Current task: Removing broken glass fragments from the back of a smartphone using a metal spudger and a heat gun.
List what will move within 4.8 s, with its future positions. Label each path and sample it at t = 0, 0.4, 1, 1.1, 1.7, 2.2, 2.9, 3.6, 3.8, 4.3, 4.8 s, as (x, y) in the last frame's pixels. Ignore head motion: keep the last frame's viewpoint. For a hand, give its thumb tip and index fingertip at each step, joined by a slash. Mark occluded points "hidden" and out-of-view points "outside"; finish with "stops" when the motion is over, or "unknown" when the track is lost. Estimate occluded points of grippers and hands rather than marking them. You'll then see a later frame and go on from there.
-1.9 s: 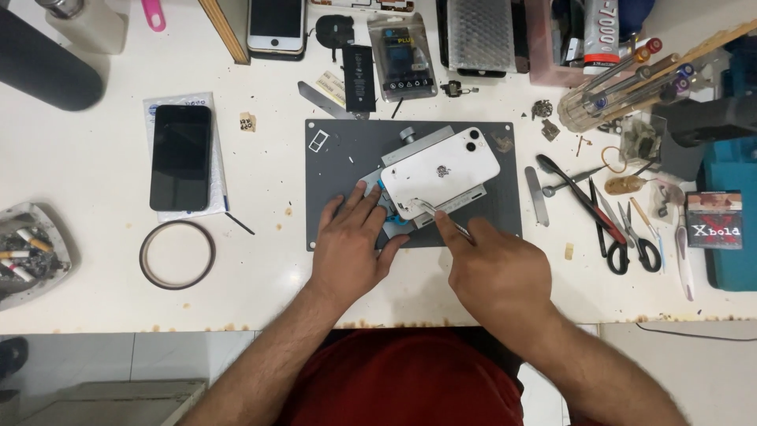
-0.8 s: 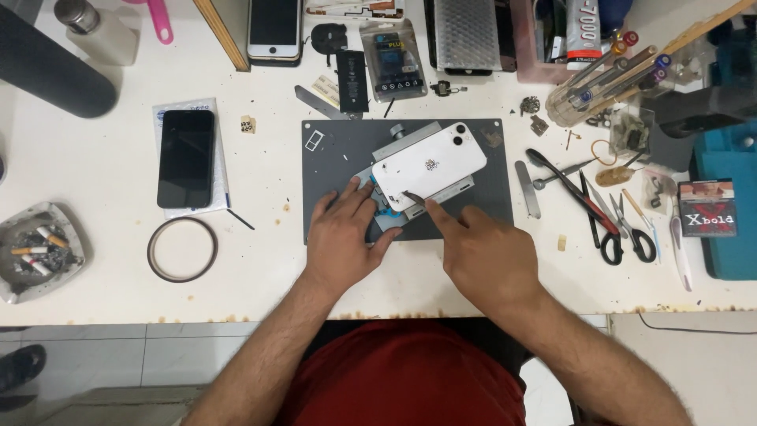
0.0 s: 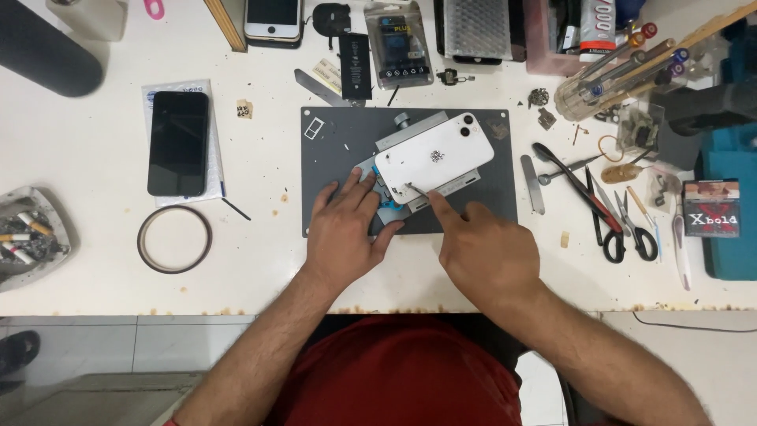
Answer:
metal spudger with blade tip: (429, 199) (441, 194) (452, 213) (449, 213) (438, 194) (451, 204) (438, 190) (431, 187) (436, 184) (438, 185) (446, 176)
right hand: (463, 227)/(446, 199) (467, 220)/(455, 197) (460, 228)/(444, 200) (456, 233)/(442, 205) (464, 219)/(451, 199) (462, 227)/(445, 201) (464, 216)/(451, 196) (462, 209)/(445, 192) (465, 205)/(450, 186) (464, 194)/(449, 187) (473, 188)/(455, 175)

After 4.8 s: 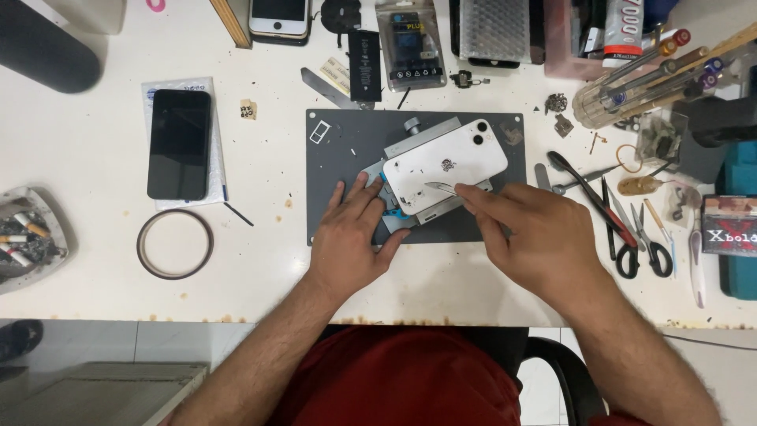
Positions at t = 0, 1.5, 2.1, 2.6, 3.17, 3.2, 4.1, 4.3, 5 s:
white smartphone clamped in a metal repair holder: (445, 167) (458, 194) (454, 179) (469, 173) (447, 177) (448, 179) (451, 171) stops
metal spudger with blade tip: (455, 191) (419, 299) (490, 205) (519, 156) (484, 140) (490, 141) (508, 216) stops
left hand: (406, 231)/(385, 207) (422, 321)/(410, 324) (410, 120)/(399, 133) (405, 154)/(401, 159) (400, 191)/(400, 191) (401, 192)/(401, 191) (424, 207)/(417, 209) (424, 207)/(419, 211) (425, 205)/(418, 202)
right hand: (484, 204)/(465, 189) (428, 331)/(374, 319) (454, 204)/(443, 212) (486, 169)/(477, 172) (477, 145)/(475, 140) (486, 142)/(481, 139) (530, 239)/(515, 225) (531, 243)/(513, 227) (531, 234)/(512, 223)

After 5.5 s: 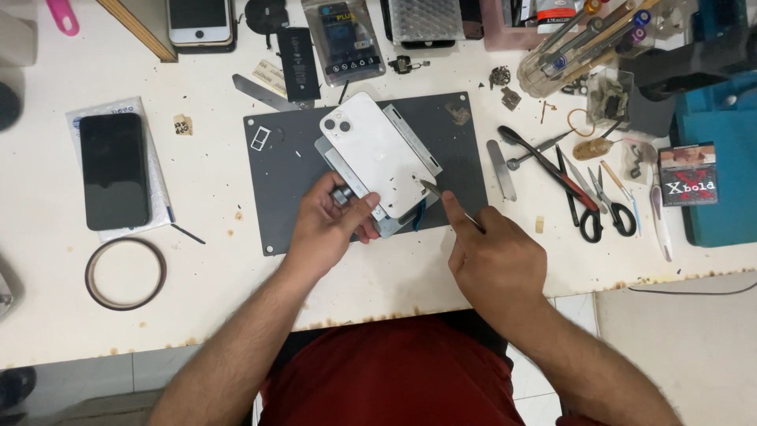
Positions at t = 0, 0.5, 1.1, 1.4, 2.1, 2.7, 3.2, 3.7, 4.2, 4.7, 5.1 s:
metal spudger with blade tip: (457, 208) (459, 199) (450, 190) (450, 190) (447, 188) (448, 185) (444, 180) (436, 177) (436, 178) (447, 190) (434, 177)
left hand: (375, 200)/(365, 197) (375, 196)/(365, 190) (374, 196)/(365, 190) (373, 195)/(366, 189) (372, 196)/(364, 189) (373, 194)/(366, 188) (374, 194)/(365, 188) (373, 191)/(355, 170) stops
right hand: (472, 227)/(450, 204) (475, 220)/(455, 200) (480, 205)/(461, 196) (483, 204)/(461, 196) (481, 206)/(457, 193) (486, 201)/(460, 188) (473, 203)/(456, 186) (476, 205)/(453, 186) (469, 197)/(450, 185) (468, 210)/(446, 190) (465, 200)/(448, 184)

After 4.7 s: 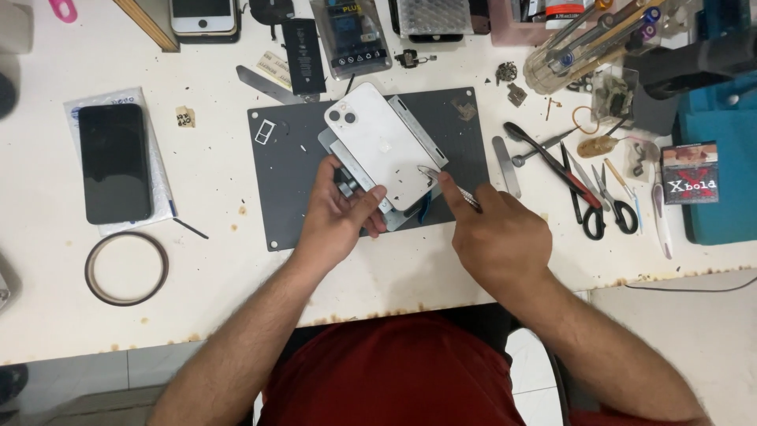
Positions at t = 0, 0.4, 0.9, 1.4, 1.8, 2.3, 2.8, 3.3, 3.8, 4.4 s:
metal spudger with blade tip: (455, 188) (443, 175) stops
left hand: (379, 190)/(358, 167) (379, 192)/(359, 168) (379, 192)/(360, 168) (380, 192)/(361, 170) (379, 193)/(358, 171) (380, 191)/(349, 160) (382, 191)/(335, 149) stops
right hand: (476, 208)/(454, 188) (473, 198)/(456, 182) stops

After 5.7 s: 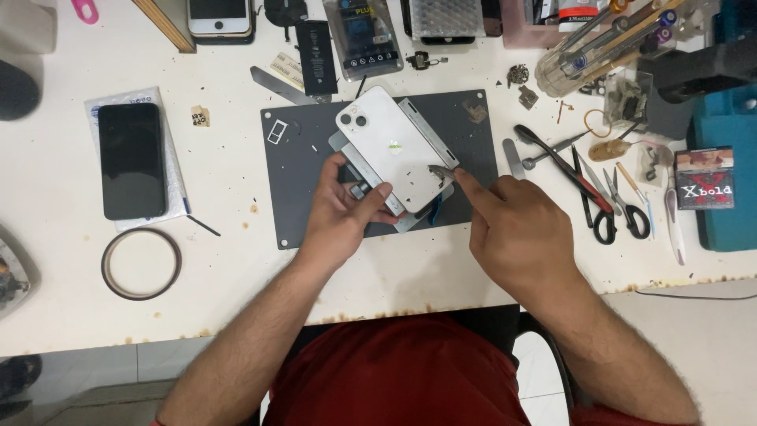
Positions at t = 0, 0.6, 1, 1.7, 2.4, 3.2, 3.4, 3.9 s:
metal spudger with blade tip: (454, 175) (463, 180) (456, 178) (470, 184) (456, 176) (456, 169) (455, 174) (470, 182)
left hand: (384, 185)/(357, 152) (398, 197)/(374, 184) (398, 192)/(388, 196) (404, 192)/(390, 198) (399, 196)/(385, 200) stops

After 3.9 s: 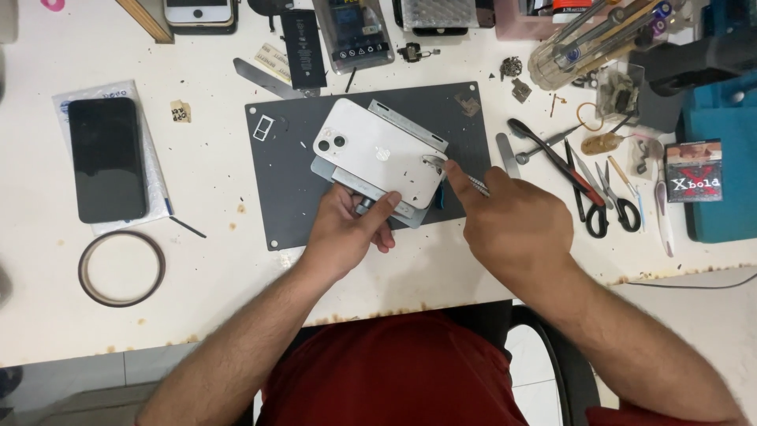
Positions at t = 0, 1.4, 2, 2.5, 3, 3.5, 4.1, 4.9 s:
metal spudger with blade tip: (465, 178) (446, 162) (451, 169) (444, 167) stops
right hand: (484, 196)/(462, 174) (481, 183)/(460, 169) (484, 192)/(465, 179) (475, 190)/(458, 175) (477, 187)/(456, 177) (476, 189)/(456, 175) (476, 180)/(456, 172) (475, 190)/(457, 173)

